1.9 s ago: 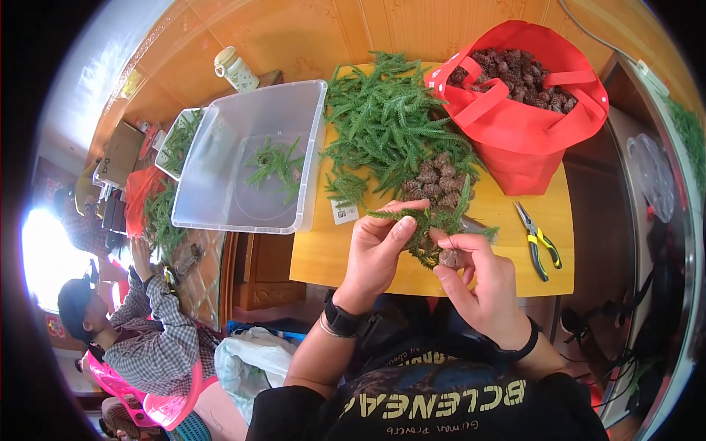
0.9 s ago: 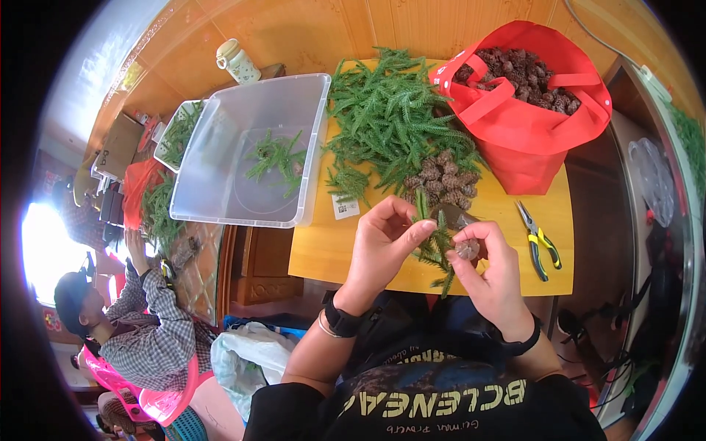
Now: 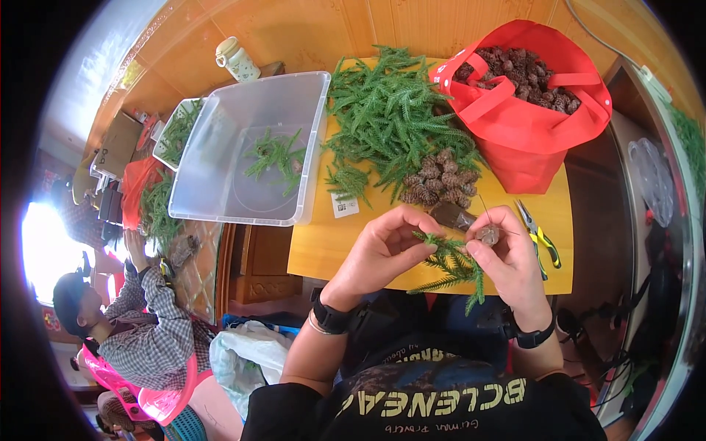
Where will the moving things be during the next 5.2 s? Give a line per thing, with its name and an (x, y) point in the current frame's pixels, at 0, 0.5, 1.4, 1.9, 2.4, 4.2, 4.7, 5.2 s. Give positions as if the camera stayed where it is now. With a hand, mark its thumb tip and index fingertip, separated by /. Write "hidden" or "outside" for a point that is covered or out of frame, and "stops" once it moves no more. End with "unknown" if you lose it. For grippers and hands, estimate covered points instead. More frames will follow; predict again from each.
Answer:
green fir sprig: (452, 261) (456, 267) (459, 268) (457, 259) (450, 250) (452, 237) stops
pine cone with wire: (488, 235) (492, 233) (493, 234) (495, 230) (492, 293) (462, 251) stops
left hand: (429, 250)/(432, 232) (436, 262)/(431, 244) (447, 258)/(440, 246) (441, 251)/(438, 237) (418, 250)/(429, 238) (428, 262)/(432, 255) (427, 265)/(438, 267) (428, 266)/(444, 258)
right hand: (470, 247)/(476, 228) (475, 247)/(480, 227) (475, 248)/(479, 231) (477, 241)/(485, 224) (464, 315)/(488, 260) (459, 262)/(465, 239) (460, 267)/(464, 248) (461, 265)/(462, 242)

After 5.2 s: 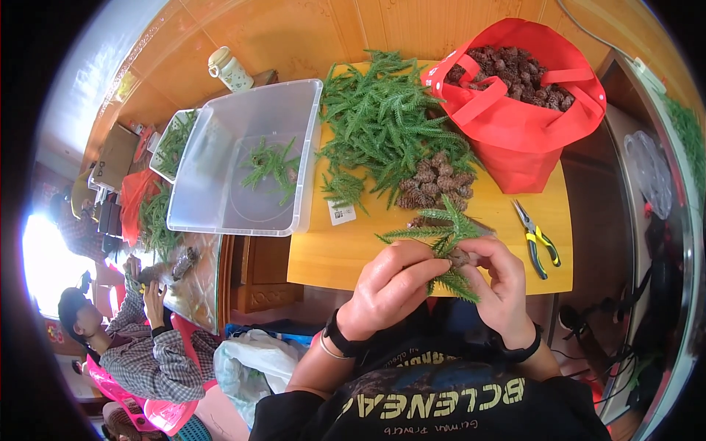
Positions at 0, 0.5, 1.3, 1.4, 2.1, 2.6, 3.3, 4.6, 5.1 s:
green fir sprig: (446, 245) (437, 244) (447, 253) (447, 255) (447, 256) (446, 259) (448, 256) (463, 237) (463, 239)
pine cone with wire: (458, 258) (453, 258) (450, 270) (451, 271) (451, 272) (450, 276) (450, 278) (464, 266) (460, 265)
left hand: (425, 272)/(440, 264) (420, 281)/(440, 274) (425, 280)/(428, 277) (424, 277)/(429, 277) (421, 282)/(437, 281) (426, 291)/(434, 289) (431, 295)/(443, 290) (444, 292)/(465, 299) (444, 288)/(466, 295)
right hand: (459, 269)/(458, 246) (456, 269)/(456, 248) (460, 274)/(456, 258) (461, 275)/(457, 258) (459, 276)/(455, 259) (458, 280)/(456, 265) (465, 283)/(461, 268) (472, 280)/(475, 267) (471, 282)/(471, 276)

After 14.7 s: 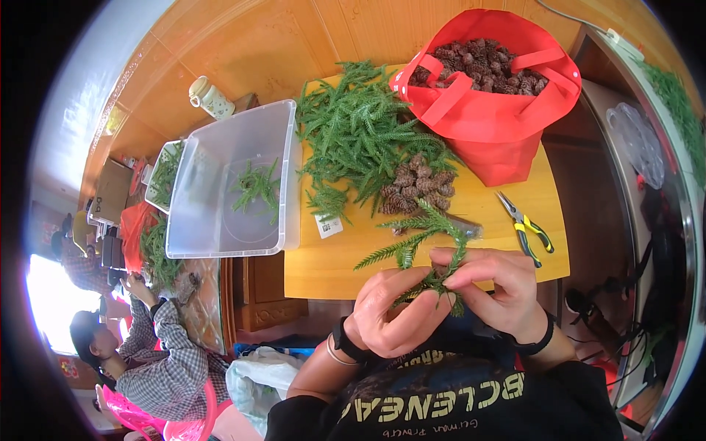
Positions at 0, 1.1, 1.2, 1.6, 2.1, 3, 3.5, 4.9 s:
green fir sprig: (439, 240) (444, 240) (445, 239) (445, 238) (448, 230) (429, 258) (426, 274) (413, 310)
pine cone with wire: hidden hidden hidden hidden hidden (423, 266) (420, 280) (410, 299)
yellow and black needle-nose pliers: (522, 224) (522, 224) (522, 224) (522, 224) (522, 224) (523, 223) (525, 227) (496, 280)
left hand: (439, 294)/(446, 292) (434, 293)/(444, 301) (434, 293)/(444, 301) (429, 289)/(443, 295) (437, 265)/(442, 258) (419, 278)/(385, 241) (407, 288)/(388, 255) (387, 303)/(397, 265)
right hand: (451, 288)/(448, 279) (451, 292)/(444, 289) (451, 291)/(448, 289) (454, 283)/(450, 284) (456, 260)/(450, 256) (529, 246)/(539, 223) (534, 250)/(541, 241) (509, 325)/(520, 289)

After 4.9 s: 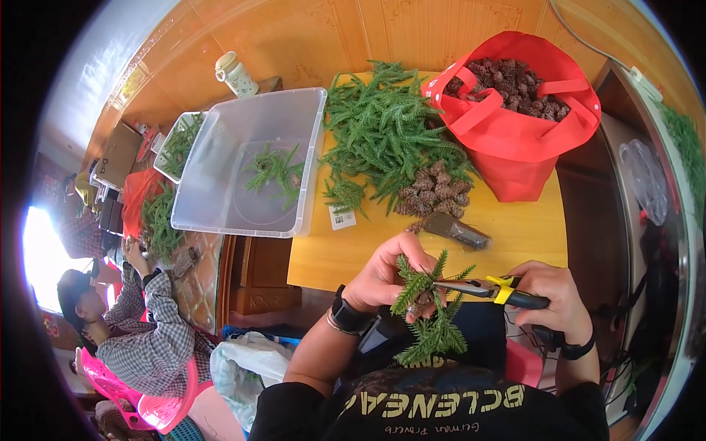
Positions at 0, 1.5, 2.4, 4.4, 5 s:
green fir sprig: (428, 309) (433, 282) (427, 288) (430, 267) (434, 253)
pine cone with wire: (426, 298) (425, 284) (428, 288) (430, 267) (428, 259)
yellow and black needle-nose pliers: (503, 290) (508, 289) (508, 281) (517, 237) (510, 238)
left hand: (404, 299)/(416, 263) (420, 299)/(420, 272) (420, 298)/(414, 267) (430, 288)/(409, 245) (420, 254)/(414, 241)
right hand: (512, 334)/(525, 301) (523, 320)/(523, 304) (517, 319)/(539, 296) (524, 268)/(529, 254) (518, 269)/(526, 259)

